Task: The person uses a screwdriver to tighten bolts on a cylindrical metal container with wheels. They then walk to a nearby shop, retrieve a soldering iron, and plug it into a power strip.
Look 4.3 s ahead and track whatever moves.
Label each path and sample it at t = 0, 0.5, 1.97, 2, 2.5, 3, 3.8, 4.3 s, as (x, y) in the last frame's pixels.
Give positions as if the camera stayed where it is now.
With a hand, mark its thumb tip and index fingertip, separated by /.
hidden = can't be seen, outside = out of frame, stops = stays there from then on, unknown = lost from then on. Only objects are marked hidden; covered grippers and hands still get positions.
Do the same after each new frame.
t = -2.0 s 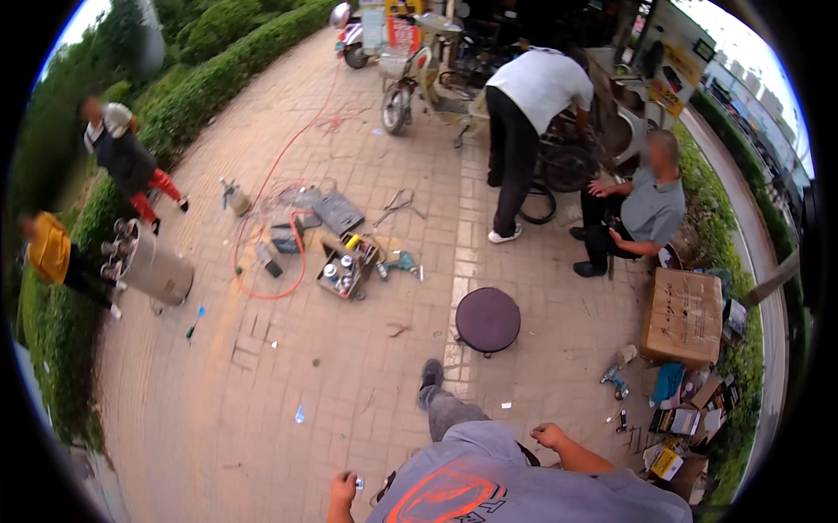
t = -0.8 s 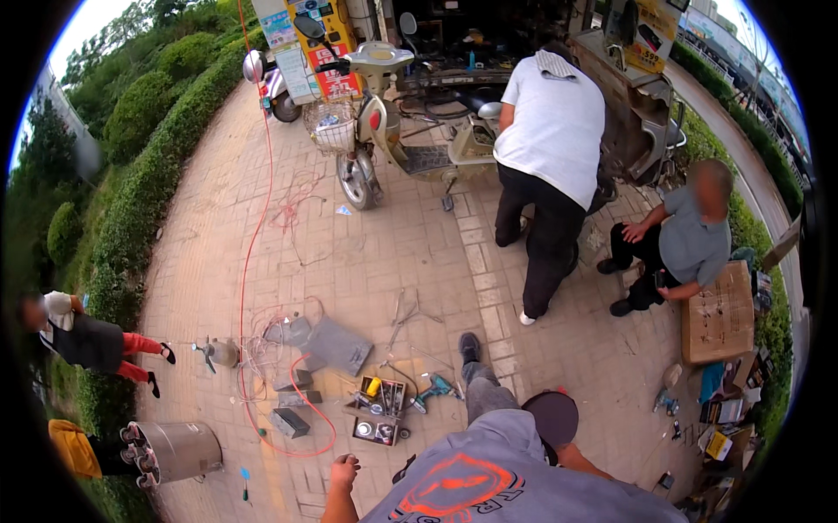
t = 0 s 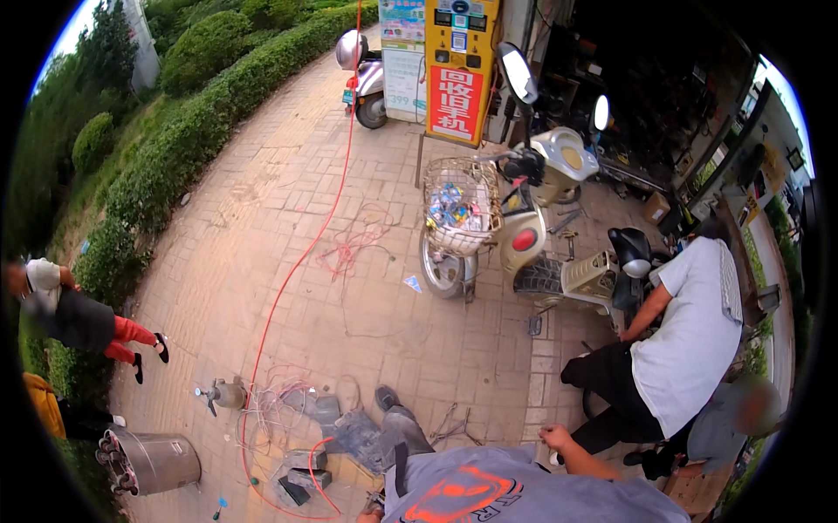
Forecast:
yellow and black pliers: hidden hidden (568, 237) (568, 237) (568, 237) (568, 237) (573, 241) (605, 169)
left hand: (374, 507)/(375, 509) (273, 347)/(277, 350) (394, 131)/(394, 135) (399, 131)/(398, 135) (488, 133)/(486, 137) (551, 165)/(549, 170) (557, 207)/(554, 211) (596, 171)/(592, 176)
right hand: (534, 434)/(536, 435) (463, 338)/(468, 341) (481, 166)/(486, 169) (484, 164)/(489, 168) (532, 157)/(536, 164) (563, 192)/(564, 197) (564, 240)/(565, 246) (605, 168)/(600, 169)

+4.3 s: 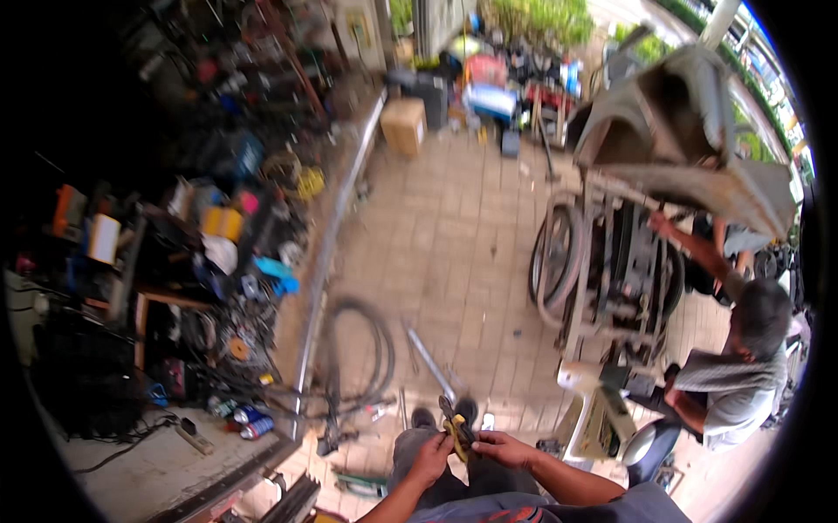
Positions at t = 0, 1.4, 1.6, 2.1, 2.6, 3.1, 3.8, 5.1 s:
yellow and black pliers: (456, 429) (379, 12) (347, 3) outside outside outside outside (346, 391)
round flux tin with solder spool: hidden hidden hidden hidden hidden outside outside (593, 179)
left hand: (448, 440)/(453, 439) (220, 23)/(219, 26) outside outside outside outside outside (586, 169)/(613, 186)
right hand: (470, 446)/(463, 449) (375, 17)/(374, 24) (336, 6)/(338, 16) outside outside outside outside (350, 375)/(336, 369)

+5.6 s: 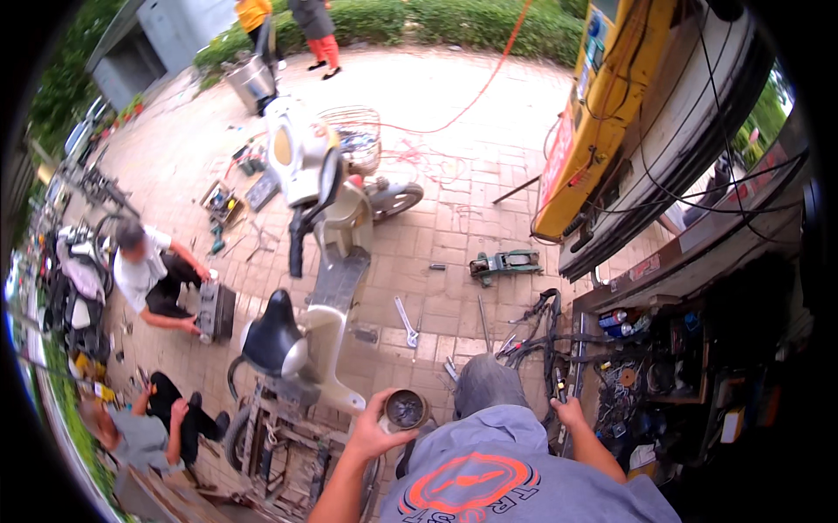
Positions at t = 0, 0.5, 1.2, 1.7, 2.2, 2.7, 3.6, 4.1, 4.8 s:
yellow and black pliers: (562, 388) (552, 276) (479, 100) (465, 92) (364, 55) (337, 82) (242, 75) (233, 91) (207, 109)
round flux tin with solder spool: (403, 411) (474, 214) (420, 78) (355, 62) (302, 67) (245, 72) (190, 83) (192, 79) (207, 84)
left hand: (418, 434)/(399, 392) (484, 227)/(466, 206) (425, 79)/(413, 81) (364, 59)/(350, 65) (309, 61)/(299, 71) (251, 67)/(243, 76) (193, 80)/(188, 86) (191, 79)/(193, 79) (203, 84)/(210, 84)
right hand: (551, 402)/(555, 409) (549, 289)/(554, 297) (477, 107)/(484, 110) (463, 96)/(465, 98) (366, 60)/(368, 61) (340, 84)/(344, 84) (241, 76)/(246, 76) (229, 92)/(231, 95) (206, 108)/(203, 111)

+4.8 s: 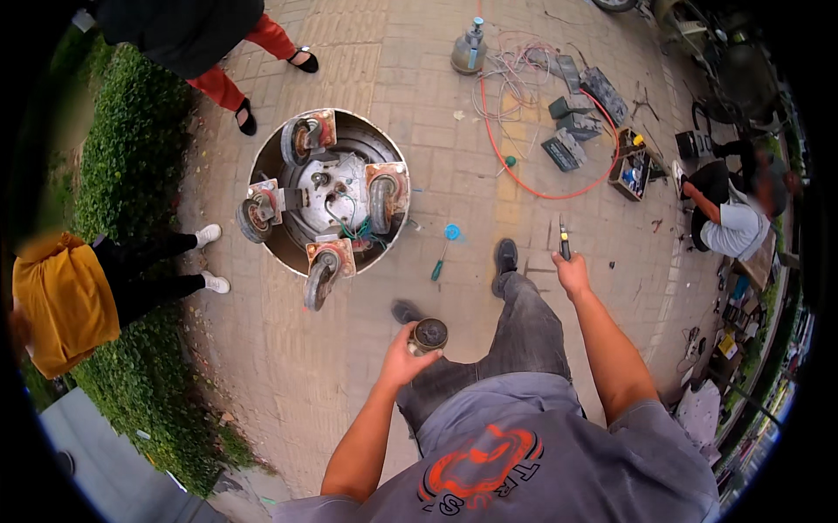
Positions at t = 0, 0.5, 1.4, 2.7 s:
yellow and black pliers: (564, 241) (508, 331) (502, 350) (541, 268)
round flux tin with solder spool: (427, 337) (478, 357) (486, 367) (533, 277)
left hand: (441, 354)/(422, 325) (486, 378)/(472, 346) (483, 386)/(483, 348) (486, 283)/(478, 276)
right hand: (553, 254)/(556, 265) (500, 344)/(498, 354) (502, 359)/(490, 364) (536, 278)/(539, 283)

